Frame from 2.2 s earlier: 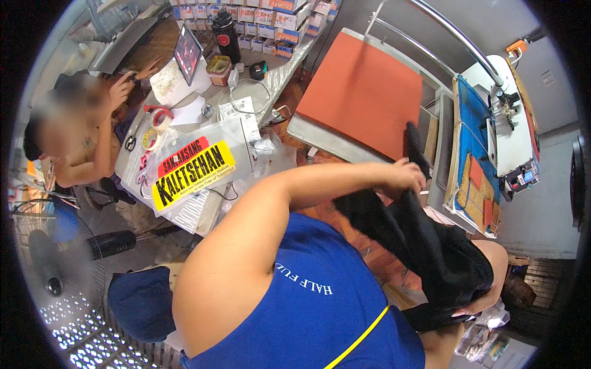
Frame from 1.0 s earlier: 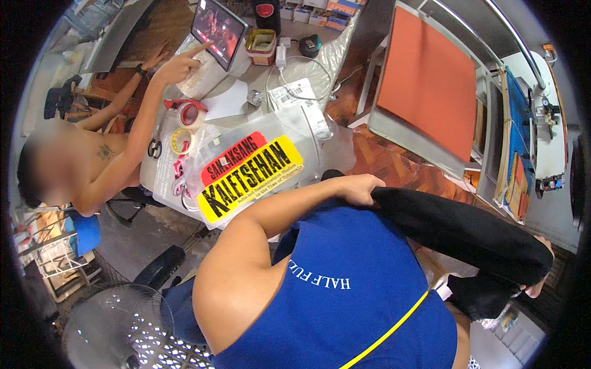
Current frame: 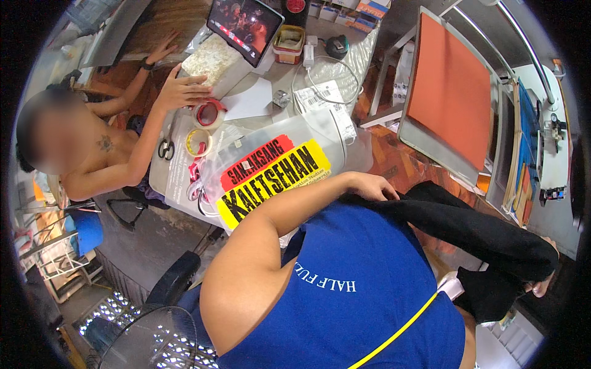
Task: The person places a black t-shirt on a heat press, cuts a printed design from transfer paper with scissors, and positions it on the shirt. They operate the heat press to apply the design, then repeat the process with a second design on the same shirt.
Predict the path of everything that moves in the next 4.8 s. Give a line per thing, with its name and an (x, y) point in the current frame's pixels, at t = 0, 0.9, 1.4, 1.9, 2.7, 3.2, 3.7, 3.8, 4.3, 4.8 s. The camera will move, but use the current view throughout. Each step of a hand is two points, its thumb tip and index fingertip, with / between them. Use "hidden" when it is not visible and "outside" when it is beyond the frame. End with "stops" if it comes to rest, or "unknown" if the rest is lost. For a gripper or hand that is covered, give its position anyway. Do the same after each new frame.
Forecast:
black t-shirt: (480, 235) (470, 219) (463, 207) (474, 230) (475, 229) (478, 230) (478, 232) (477, 230) (474, 222) (465, 190)
left hand: (390, 205)/(395, 202) (391, 177)/(391, 169) (296, 69)/(284, 49) (408, 187)/(419, 182) (407, 173)/(415, 167) (406, 194)/(417, 188) (416, 197)/(417, 189) (415, 190)/(414, 181) (412, 173)/(414, 169) (404, 152)/(406, 146)
right hand: (491, 264)/(504, 248) (515, 266)/(526, 244) (526, 268)/(537, 242) (530, 275)/(541, 246) (532, 278)/(542, 246) (533, 281)/(542, 248) (532, 276)/(540, 242) (532, 276)/(540, 242) (535, 273)/(541, 237) (529, 223)/(530, 215)

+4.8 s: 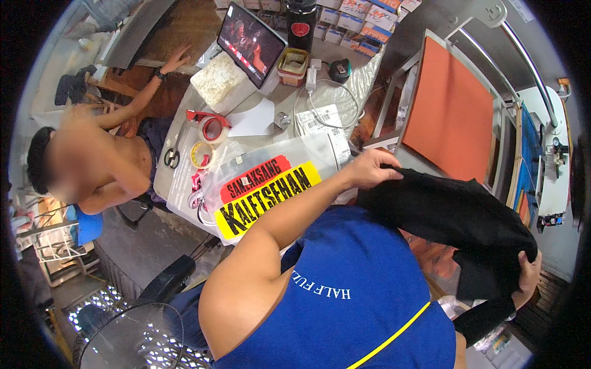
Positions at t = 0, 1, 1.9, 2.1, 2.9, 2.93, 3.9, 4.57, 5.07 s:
black t-shirt: (457, 217) (509, 137) (450, 123) (443, 122) (435, 127) (433, 127) (442, 118) (428, 124) (429, 121)
left hand: (396, 178)/(399, 172) outside (418, 50)/(417, 40) (384, 91)/(381, 93) (349, 144)/(347, 144) (345, 142)/(342, 141) (414, 36)/(406, 39) (363, 43)/(359, 43) (368, 43)/(369, 46)
right hand: (523, 251)/(526, 242) (549, 170)/(549, 165) (485, 119)/(491, 115) (473, 164)/(476, 159) (465, 197)/(457, 195) (462, 194)/(456, 195) (484, 131)/(475, 139) (486, 136)/(485, 133) (491, 136)/(484, 133)

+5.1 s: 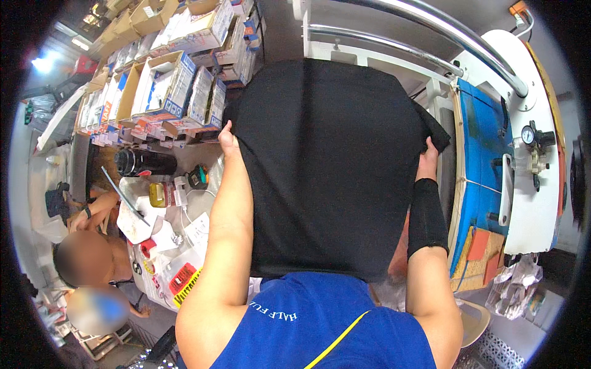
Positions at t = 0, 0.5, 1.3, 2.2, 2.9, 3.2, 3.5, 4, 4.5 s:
black t-shirt: (328, 166) (326, 172) (332, 181) (325, 179) (327, 170) (325, 168) (323, 168) (327, 167) (327, 165)
left hand: (229, 117)/(237, 115) (233, 225)/(243, 222) (323, 149)/(327, 144) (226, 224)/(233, 222) (248, 197)/(268, 204) (228, 113)/(252, 114) (225, 117)/(238, 113) (239, 115)/(251, 114) (266, 75)/(260, 77)
right hand: (430, 135)/(422, 133) (404, 234)/(395, 231) (397, 239)/(389, 239) (403, 245)/(398, 241) (398, 213)/(383, 210) (427, 142)/(413, 134) (429, 136)/(423, 129) (425, 135)/(418, 132) (402, 95)/(407, 102)

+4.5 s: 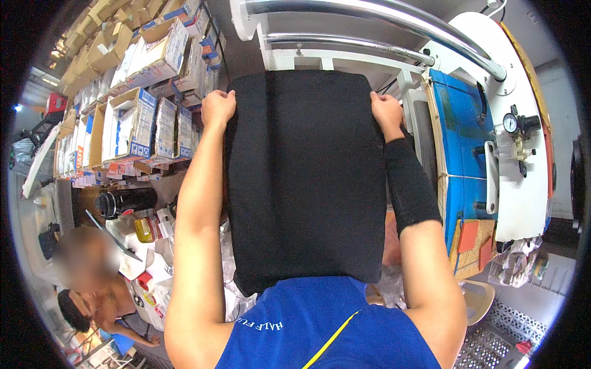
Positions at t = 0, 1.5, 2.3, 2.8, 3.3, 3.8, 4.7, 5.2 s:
black t-shirt: (305, 175) (313, 219) stops
red and yellow printed transfer sheet: hidden (195, 317) (199, 318) (299, 198) (315, 264) (317, 264) (322, 275) (315, 256)
black-handled scissors: hidden hidden hidden (457, 244) (364, 284) (353, 286) (357, 279) (361, 263)
left hand: (229, 94)/(224, 96) (224, 286)/(195, 287) (223, 316)/(200, 300) (212, 210)/(210, 197) (329, 253)/(335, 239) (345, 260)/(352, 256) (347, 270)/(359, 266) (331, 248)/(321, 226)
right hand: (373, 93)/(378, 99) (551, 144)/(548, 139) (558, 125)/(558, 118) (453, 253)/(458, 238) (360, 296)/(364, 276) (349, 292)/(355, 273) (353, 280)/(359, 261) (356, 273)/(361, 255)

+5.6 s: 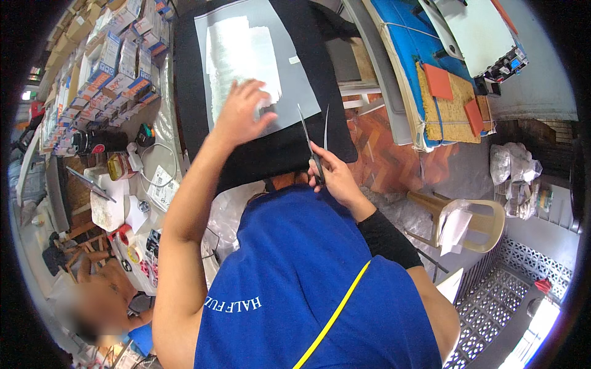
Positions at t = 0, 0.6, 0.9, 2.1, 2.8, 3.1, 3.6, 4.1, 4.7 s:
red and yellow printed transfer sheet: (249, 66) (248, 78) (248, 78) (251, 90) (252, 107) (242, 117) (218, 94) (232, 92) (233, 91)
black-handled scissors: (312, 150) (304, 143) (304, 142) (304, 130) (296, 79) (292, 38) (306, 138) (294, 126) (297, 130)
left hand: (273, 117)/(268, 97) (285, 126)/(287, 118) (284, 127)/(288, 119) (289, 144)/(292, 132) (288, 184)/(294, 170) (281, 193)/(271, 165) (236, 102)/(218, 88) (267, 111)/(269, 98) (267, 109)/(274, 99)
right hand: (309, 164)/(309, 142) (300, 156)/(301, 139) (300, 156)/(301, 138) (302, 135)/(301, 117) (292, 83)/(292, 72) (284, 41)/(290, 33) (311, 149)/(303, 132) (294, 137)/(292, 121) (292, 138)/(293, 123)

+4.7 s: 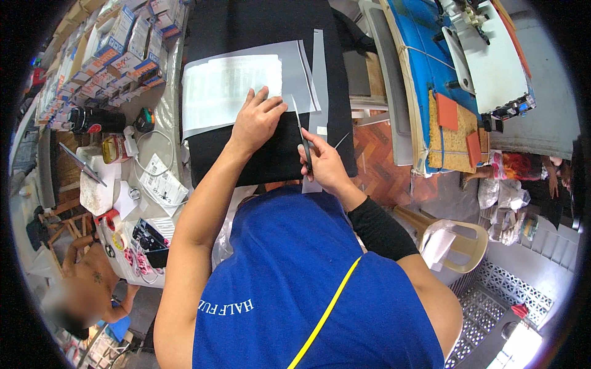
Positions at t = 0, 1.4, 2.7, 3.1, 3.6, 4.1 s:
red and yellow printed transfer sheet: (242, 89) (234, 69) (237, 55) (237, 55) (239, 56) (243, 122)
black-handled scissors: (303, 138) (305, 114) (377, 63) (533, 42) hidden hidden
left hand: (276, 113)/(284, 104) (263, 88)/(250, 66) (210, 208)/(209, 208) (216, 195)/(201, 200) (202, 96)/(211, 77) (233, 106)/(243, 103)
right hand: (298, 147)/(299, 130) (302, 125)/(302, 108) (376, 72)/(381, 50) (533, 52)/(536, 47) (529, 57)/(532, 54) (313, 124)/(303, 89)

